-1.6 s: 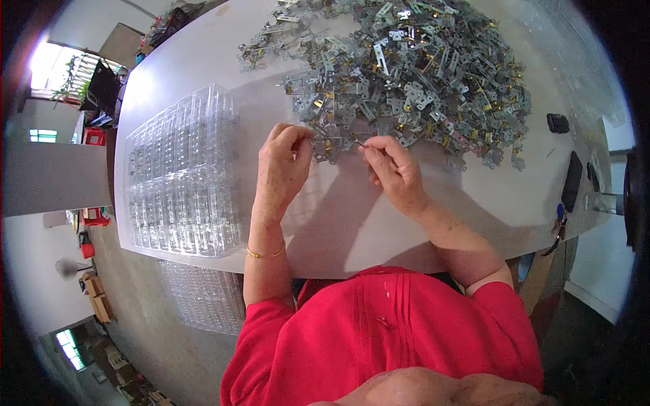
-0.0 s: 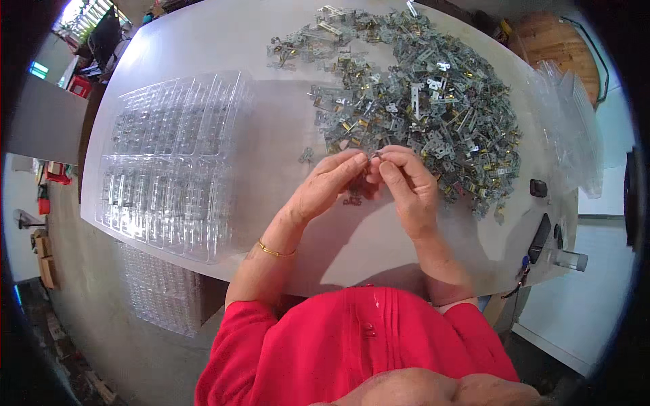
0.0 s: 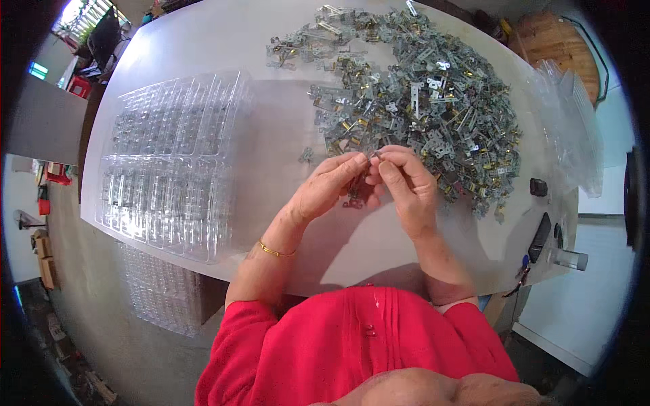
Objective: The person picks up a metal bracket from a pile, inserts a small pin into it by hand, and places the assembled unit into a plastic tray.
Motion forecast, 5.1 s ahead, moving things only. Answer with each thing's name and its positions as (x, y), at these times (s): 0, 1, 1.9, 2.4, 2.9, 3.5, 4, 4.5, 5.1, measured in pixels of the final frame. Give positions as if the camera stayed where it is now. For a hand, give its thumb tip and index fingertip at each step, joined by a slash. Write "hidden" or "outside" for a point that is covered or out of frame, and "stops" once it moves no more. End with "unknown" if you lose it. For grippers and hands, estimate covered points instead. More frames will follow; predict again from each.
thin metal pin: (374, 155) (376, 162) (405, 157) (381, 162) (380, 165) (382, 170) (400, 170) (383, 172) (398, 167)
slotted metal bracket: (361, 177) (363, 166) (382, 163) (367, 162) (367, 169) (376, 178) (383, 188) (363, 180) (354, 159)
left hand: (359, 155)/(374, 166) (359, 156)/(354, 163) (363, 160)/(364, 173) (356, 153)/(363, 172) (358, 162)/(356, 170) (373, 177)/(365, 177) (383, 192)/(373, 193) (357, 154)/(374, 180) (361, 161)/(374, 155)
right hand: (386, 167)/(378, 162) (385, 172)/(385, 166) (409, 165)/(407, 163) (385, 172)/(385, 168) (384, 173)/(386, 167) (393, 170)/(380, 174) (410, 168)/(404, 169) (390, 181)/(391, 175) (412, 162)/(404, 159)

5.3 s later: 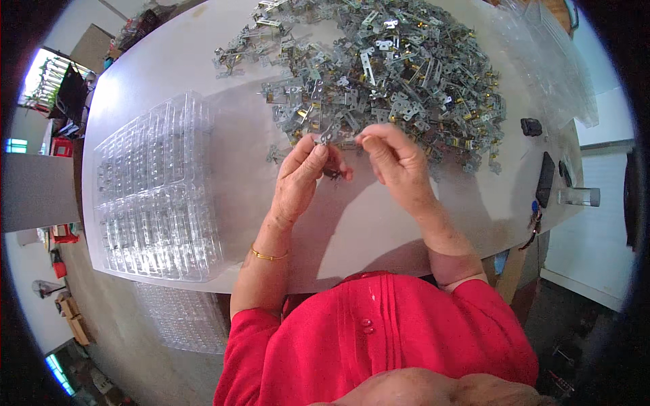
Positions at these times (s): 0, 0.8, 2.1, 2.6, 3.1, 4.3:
thin metal pin: (352, 139) (346, 146) (345, 141) (346, 142) (353, 144) (366, 127)
slotted metal bracket: (327, 148) (332, 146) (328, 145) (333, 145) (343, 152) (356, 156)
left hand: (321, 144)/(335, 152) (326, 146)/(330, 161) (315, 141)/(319, 163) (323, 146)/(324, 165) (338, 159)/(326, 172) (349, 170)/(360, 164)
right hand: (368, 143)/(364, 142) (358, 154)/(355, 151) (356, 152)/(353, 147) (357, 152)/(356, 148) (361, 150)/(353, 146) (375, 135)/(368, 135)

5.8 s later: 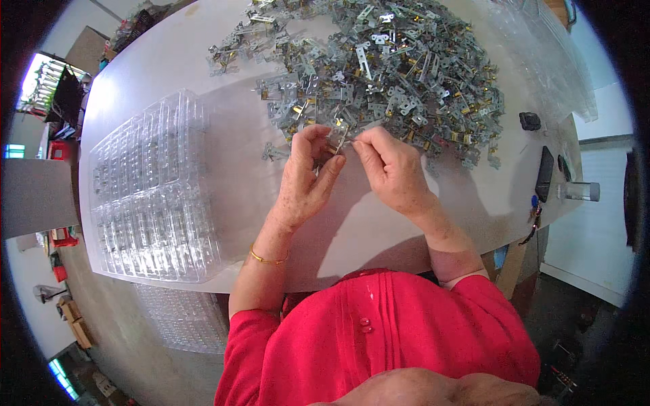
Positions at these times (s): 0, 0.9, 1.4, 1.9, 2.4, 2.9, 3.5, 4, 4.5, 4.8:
thin metal pin: (350, 141) (380, 116) (312, 203) (261, 269) (264, 269) (267, 271) (258, 277) (263, 286) (268, 286) (283, 286)
slotted metal bracket: (336, 142) (371, 145) (293, 175) (91, 190) (107, 167) (115, 168) hidden hidden hidden hidden
slotted metal bracket: (276, 153) (276, 153) (276, 153) (276, 153) (276, 153) (276, 153) (276, 153) (276, 153) (297, 165) (302, 168)
left hand: (340, 161)/(326, 131) (362, 163)/(353, 147) (284, 212)/(268, 203) (94, 200)/(93, 199) (110, 174)/(109, 179) (118, 177)/(116, 181) (178, 210)/(169, 204) (276, 161)/(284, 147) (276, 168)/(287, 153) (279, 172)/(288, 161)
right hand: (358, 150)/(364, 149) (386, 123)/(378, 122) (337, 159)/(329, 161) (274, 266)/(272, 262) (277, 265)/(275, 263) (280, 269)/(277, 265) (270, 276)/(268, 274) (279, 283)/(276, 278) (283, 283)/(279, 281) (294, 281)/(291, 279)

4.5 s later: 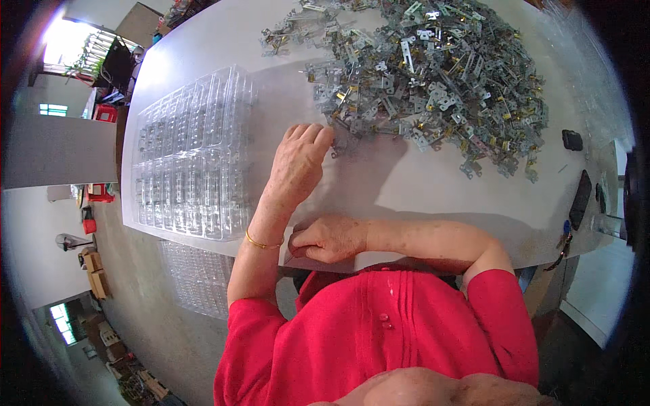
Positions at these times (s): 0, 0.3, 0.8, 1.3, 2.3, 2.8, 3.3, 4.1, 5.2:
thin metal pin: (288, 258) (302, 259) (355, 176) (359, 152) (374, 143) (374, 145) (389, 123) (379, 135) (381, 131)
slotted metal bracket: (336, 146) (340, 150) (340, 150) (355, 157) (368, 148) (362, 133) (341, 149) (371, 134) (367, 135)
left hand: (315, 146)/(328, 134) (318, 150)/(327, 141) (339, 151)/(336, 141) (351, 158)/(349, 149) (353, 164)/(357, 154) (350, 155)/(345, 149) (344, 133)/(349, 137) (368, 137)/(368, 142) (353, 130)/(361, 136)
right hand: (303, 257)/(300, 255) (314, 257)/(311, 254) (365, 183)/(363, 182) (368, 159)/(363, 158) (378, 149)/(379, 150) (375, 157)/(381, 153) (394, 141)/(395, 139) (388, 144)/(393, 139) (389, 141)/(390, 141)

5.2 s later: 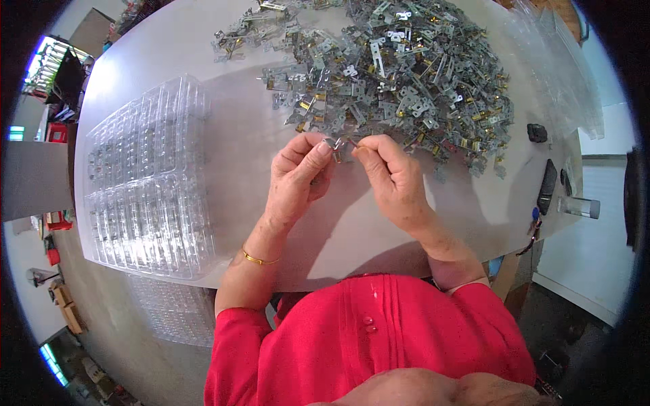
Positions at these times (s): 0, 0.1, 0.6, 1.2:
thin metal pin: (352, 142) (353, 143) (360, 153) (365, 157)
slotted metal bracket: (335, 146) (335, 148) (351, 157) (366, 187)
left hand: (322, 143)/(330, 149) (324, 145)/(331, 151) (343, 162)/(341, 162) (362, 188)/(355, 181)
right hand: (361, 153)/(362, 153) (362, 153)/(363, 153) (368, 152)/(356, 151) (383, 145)/(382, 149)

